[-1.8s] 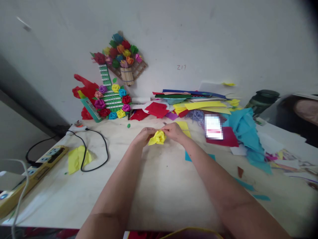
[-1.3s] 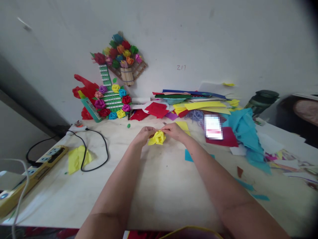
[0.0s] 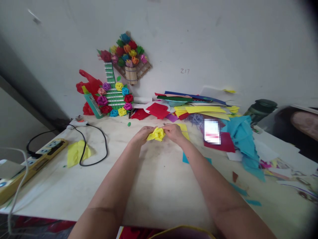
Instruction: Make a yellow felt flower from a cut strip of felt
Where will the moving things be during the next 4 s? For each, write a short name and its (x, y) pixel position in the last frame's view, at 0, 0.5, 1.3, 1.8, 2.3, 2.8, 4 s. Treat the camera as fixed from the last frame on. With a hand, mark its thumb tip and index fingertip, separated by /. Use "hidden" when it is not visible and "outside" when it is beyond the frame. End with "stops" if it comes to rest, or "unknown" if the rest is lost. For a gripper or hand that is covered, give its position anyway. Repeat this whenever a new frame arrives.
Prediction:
left hand: (157, 129)/(157, 132) (156, 132)/(157, 132) (157, 130)/(157, 132) (156, 132)/(157, 132) (156, 132)/(157, 133) (158, 129)/(159, 129) (161, 132)/(159, 122)

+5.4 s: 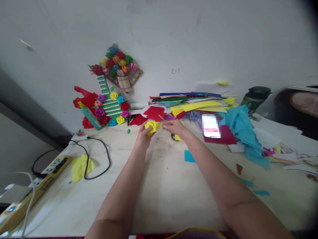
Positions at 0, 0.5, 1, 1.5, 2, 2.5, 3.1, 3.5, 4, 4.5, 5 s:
yellow felt flower: (153, 127) (158, 129) (159, 135) (159, 139) (159, 141) (157, 141) stops
thin wooden stick: (163, 119) (165, 118) (162, 120) (160, 125) (158, 126) (159, 125) (159, 129) (159, 130) stops
left hand: (151, 128)/(148, 122) (156, 128)/(154, 122) (152, 126)/(157, 128) (154, 128)/(158, 133) (157, 134)/(160, 135) stops
right hand: (163, 126)/(162, 125) (164, 125)/(163, 125) (163, 128)/(161, 127) (160, 132)/(160, 132) (160, 133)/(160, 134) (162, 125)/(161, 130) (162, 130)/(160, 130) (162, 131)/(160, 131) (162, 132)/(158, 130) stops

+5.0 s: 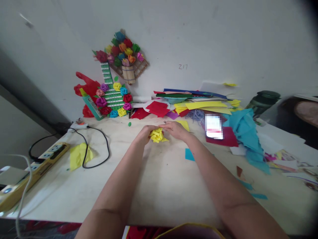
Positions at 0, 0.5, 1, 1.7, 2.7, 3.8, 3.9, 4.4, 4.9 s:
right hand: (165, 128)/(159, 126) (164, 128)/(163, 131) (164, 129)/(159, 127) (163, 128)/(160, 128) (163, 128)/(161, 129) (164, 130)/(161, 131) (164, 130)/(162, 132) stops

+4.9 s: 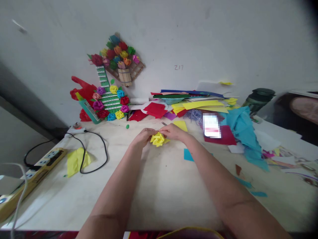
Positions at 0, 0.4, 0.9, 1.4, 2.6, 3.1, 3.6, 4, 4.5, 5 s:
yellow felt flower: (158, 139) (159, 139) (159, 138) (158, 137) (157, 135) (157, 132) stops
left hand: (158, 133)/(159, 134) (158, 134)/(159, 134) (157, 133)/(159, 132) (157, 131)/(158, 132) (155, 128)/(157, 130) (153, 126)/(156, 128) (153, 125)/(157, 128) (153, 124)/(157, 128) (154, 125)/(157, 128) (156, 126)/(157, 130)
right hand: (162, 132)/(161, 135) (163, 133)/(159, 133) (163, 132)/(159, 132) (163, 131)/(158, 131) (164, 130)/(159, 130) (164, 128)/(159, 128) stops

